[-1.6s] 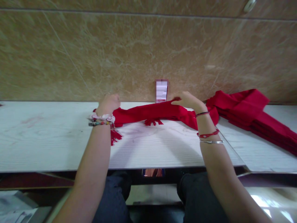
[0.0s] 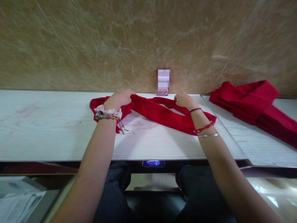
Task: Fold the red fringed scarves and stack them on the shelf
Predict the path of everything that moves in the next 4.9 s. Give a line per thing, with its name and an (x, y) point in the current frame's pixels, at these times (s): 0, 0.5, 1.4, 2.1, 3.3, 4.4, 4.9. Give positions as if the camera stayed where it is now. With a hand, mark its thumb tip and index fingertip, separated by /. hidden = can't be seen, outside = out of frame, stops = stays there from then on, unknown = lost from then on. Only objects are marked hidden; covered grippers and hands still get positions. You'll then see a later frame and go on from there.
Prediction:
red fringed scarf: (153, 111) (147, 103) (143, 114) (147, 111) (124, 106) (126, 109) (134, 109)
left hand: (129, 98)/(134, 98) (107, 99)/(113, 96) unknown
right hand: (178, 100)/(176, 101) (198, 100)/(195, 96) (186, 114)/(180, 112) (189, 107)/(185, 104) unknown

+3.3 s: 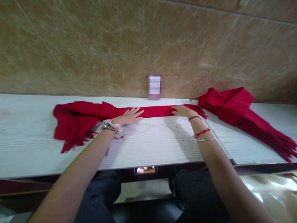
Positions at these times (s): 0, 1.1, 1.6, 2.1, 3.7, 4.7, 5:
red fringed scarf: (114, 111) (115, 115) (122, 115) hidden (130, 121) (136, 113) (133, 114)

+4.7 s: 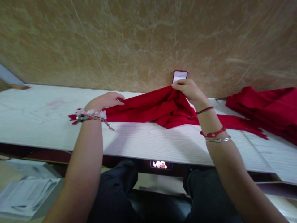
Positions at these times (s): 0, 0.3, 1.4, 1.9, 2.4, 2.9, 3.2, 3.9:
red fringed scarf: (162, 108) (160, 109) (178, 114) (167, 111) (156, 111) (161, 111) (158, 110) (163, 110)
left hand: (125, 104)/(125, 104) (123, 97)/(125, 97) (164, 116)/(168, 107) (154, 114)/(156, 104) (150, 101)/(149, 100) (152, 113)/(151, 100) (147, 121)/(146, 102) (161, 115)/(157, 100)
right hand: (172, 86)/(171, 88) (186, 92)/(185, 94) (205, 101)/(199, 100) unknown

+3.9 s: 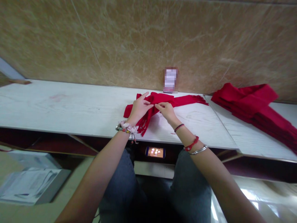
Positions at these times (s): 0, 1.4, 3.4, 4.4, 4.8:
red fringed scarf: (154, 102) (158, 105) (157, 107) (159, 108) (158, 105)
left hand: (152, 106)/(149, 93) (123, 105)/(125, 100) (146, 92)/(145, 92) (145, 92)/(145, 94) (142, 85)/(143, 87)
right hand: (155, 104)/(154, 109) (192, 104)/(189, 106) (171, 102)/(173, 105) (173, 102)/(174, 103) (177, 93)/(180, 96)

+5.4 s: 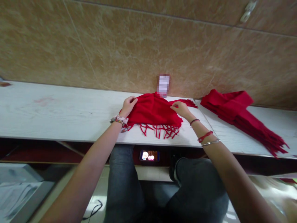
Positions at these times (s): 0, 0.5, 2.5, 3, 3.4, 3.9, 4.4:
left hand: (138, 99)/(138, 101) (137, 100)/(137, 101) (123, 88)/(125, 93) (139, 96)/(139, 98) (126, 92)/(126, 94) (137, 94)/(136, 99) (123, 90)/(124, 89)
right hand: (171, 107)/(171, 109) (171, 107)/(171, 108) (172, 102)/(173, 107) (168, 103)/(167, 104) (177, 107)/(179, 107) (166, 109)/(169, 112) (177, 95)/(178, 98)

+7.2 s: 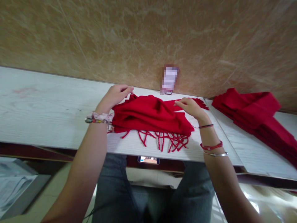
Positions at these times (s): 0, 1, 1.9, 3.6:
red fringed scarf: (151, 115) (153, 106) (152, 114) (153, 115)
left hand: (134, 90)/(132, 97) (118, 78)/(120, 80) (141, 92)/(141, 94) (137, 88)/(137, 94)
right hand: (172, 105)/(175, 111) (186, 91)/(184, 95) (169, 100)/(168, 102) (175, 99)/(175, 105)

